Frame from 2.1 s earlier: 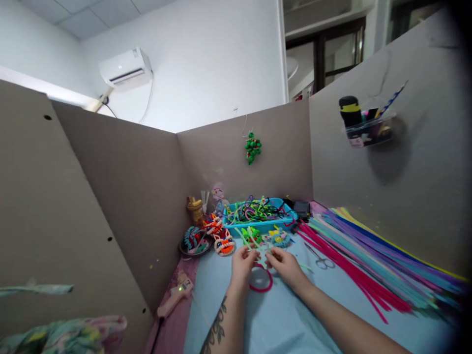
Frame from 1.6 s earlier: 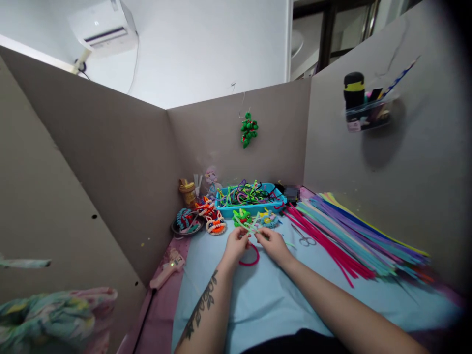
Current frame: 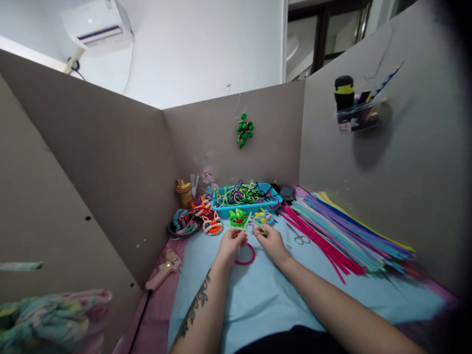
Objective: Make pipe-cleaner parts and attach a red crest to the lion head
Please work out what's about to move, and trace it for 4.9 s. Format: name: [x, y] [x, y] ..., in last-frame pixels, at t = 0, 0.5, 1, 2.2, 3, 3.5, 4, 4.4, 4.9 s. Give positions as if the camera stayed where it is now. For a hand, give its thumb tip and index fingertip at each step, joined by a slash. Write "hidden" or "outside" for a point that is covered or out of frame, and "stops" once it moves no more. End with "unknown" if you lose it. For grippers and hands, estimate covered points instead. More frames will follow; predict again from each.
light green pipe-cleaner bundle: [245, 229] [245, 230] [239, 229] [247, 231] [243, 229] [256, 245] [257, 244] [257, 245] [246, 231]
left hand: [244, 229]/[245, 228] [243, 229]/[244, 228] [237, 227]/[237, 225] [248, 232]/[244, 233] [240, 226]/[240, 226] [261, 246]/[255, 242] [260, 246]/[254, 244] [261, 248]/[255, 244] [250, 234]/[240, 230]
right hand: [254, 229]/[257, 235] [251, 232]/[255, 238] [263, 224]/[260, 228] [251, 236]/[251, 238] [254, 231]/[252, 231] [254, 231]/[257, 236] [254, 229]/[260, 235] [254, 230]/[258, 235] [249, 235]/[249, 234]

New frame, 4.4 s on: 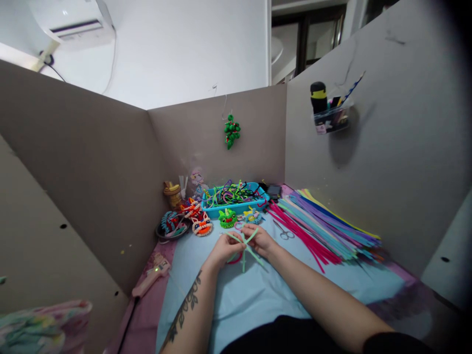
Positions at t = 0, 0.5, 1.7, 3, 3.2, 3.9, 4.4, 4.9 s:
light green pipe-cleaner bundle: [245, 244] [234, 231] [239, 233] [234, 230] [233, 229] [238, 236] stops
left hand: [248, 246]/[242, 243] [238, 234]/[229, 230] [239, 233]/[237, 232] [234, 230]/[235, 232] [233, 230]/[235, 233] [240, 235]/[235, 242] stops

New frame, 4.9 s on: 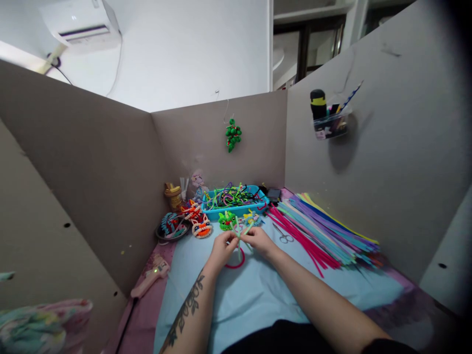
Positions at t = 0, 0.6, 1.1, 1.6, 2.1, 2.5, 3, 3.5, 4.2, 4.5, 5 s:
light green pipe-cleaner bundle: [240, 237] [237, 232] [235, 230] [238, 231] [242, 231] [244, 245] stops
left hand: [240, 238]/[237, 243] [237, 234]/[236, 238] [235, 232]/[234, 236] [238, 235]/[238, 236] [230, 235]/[230, 226] [244, 245]/[242, 249] [240, 246]/[240, 241] [241, 245]/[242, 245] [241, 243]/[244, 244] [241, 244]/[244, 246] [243, 244]/[240, 243]
right hand: [239, 236]/[244, 242] [238, 234]/[242, 237] [238, 233]/[239, 226] [238, 233]/[236, 234] [245, 237]/[246, 240] [246, 246]/[247, 249] [247, 245]/[251, 249] [243, 245]/[250, 250] [244, 240]/[249, 245] [244, 241]/[247, 246] [244, 245]/[244, 248]

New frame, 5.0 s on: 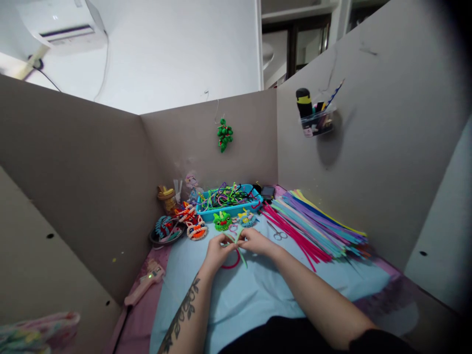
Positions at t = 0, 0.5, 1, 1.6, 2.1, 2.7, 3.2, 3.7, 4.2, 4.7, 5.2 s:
light green pipe-cleaner bundle: [237, 243] [233, 241] [225, 233] [232, 239] [229, 234] [231, 233] [232, 232] [236, 232] [236, 241] stops
left hand: [238, 244]/[235, 243] [235, 241]/[232, 243] [222, 230]/[222, 234] [229, 236]/[231, 238] [224, 231]/[226, 232] [232, 235]/[228, 234] [233, 235]/[231, 235] [235, 243]/[239, 239] [237, 241]/[235, 239] [237, 240]/[231, 237] [236, 240]/[229, 236]
right hand: [238, 245]/[239, 248] [235, 243]/[237, 246] [238, 242]/[231, 230] [232, 242]/[227, 238] [232, 238]/[231, 236] [232, 233]/[238, 238] [233, 228]/[234, 233] [235, 227]/[239, 234] [233, 238]/[234, 238] [232, 237]/[231, 236] [232, 235]/[233, 235]

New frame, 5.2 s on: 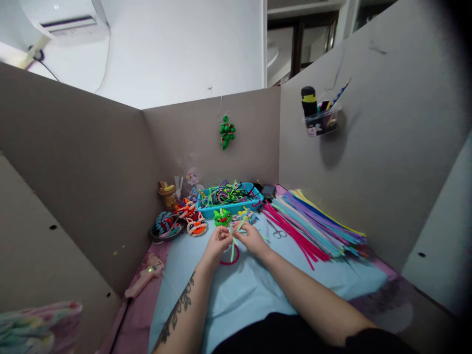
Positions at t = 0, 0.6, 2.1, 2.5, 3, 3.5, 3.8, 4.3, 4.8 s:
light green pipe-cleaner bundle: [234, 237] [234, 234] [229, 227] [236, 234] [233, 231] [232, 231] [233, 233] [230, 232] [231, 238]
left hand: [235, 237]/[228, 233] [236, 237]/[229, 233] [228, 229]/[228, 231] [237, 234]/[236, 238] [232, 231]/[232, 234] stops
right hand: [232, 232]/[232, 232] [233, 229]/[234, 237] [232, 230]/[231, 229] [237, 229]/[238, 228] [234, 232]/[234, 226] [233, 231]/[238, 237] [232, 233]/[240, 239] [232, 233]/[234, 239] [241, 223]/[240, 225]

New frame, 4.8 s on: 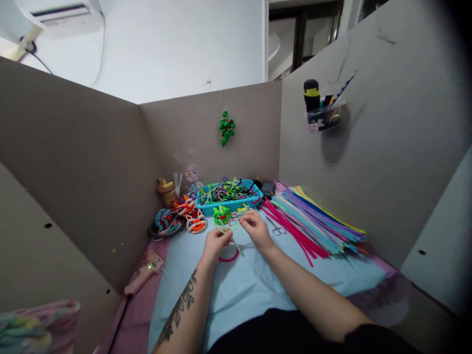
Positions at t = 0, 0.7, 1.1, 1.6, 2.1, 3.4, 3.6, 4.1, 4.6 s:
light green pipe-cleaner bundle: [231, 235] [232, 237] [224, 234] [222, 225] [233, 237] [221, 224] [222, 224] [218, 224] [218, 224]
left hand: [230, 229]/[231, 229] [236, 235]/[229, 231] [226, 224]/[224, 223] [226, 228]/[227, 229] [233, 233]/[233, 233] [224, 226]/[224, 225] [226, 227]/[226, 225] [220, 225]/[220, 224] [220, 225]/[220, 224]
right hand: [241, 220]/[240, 222] [237, 226]/[237, 225] [240, 219]/[243, 226] [251, 210]/[240, 218] [239, 224]/[240, 224] [237, 230]/[240, 231] [239, 227]/[242, 231] [238, 226]/[239, 224] [232, 244]/[236, 246]

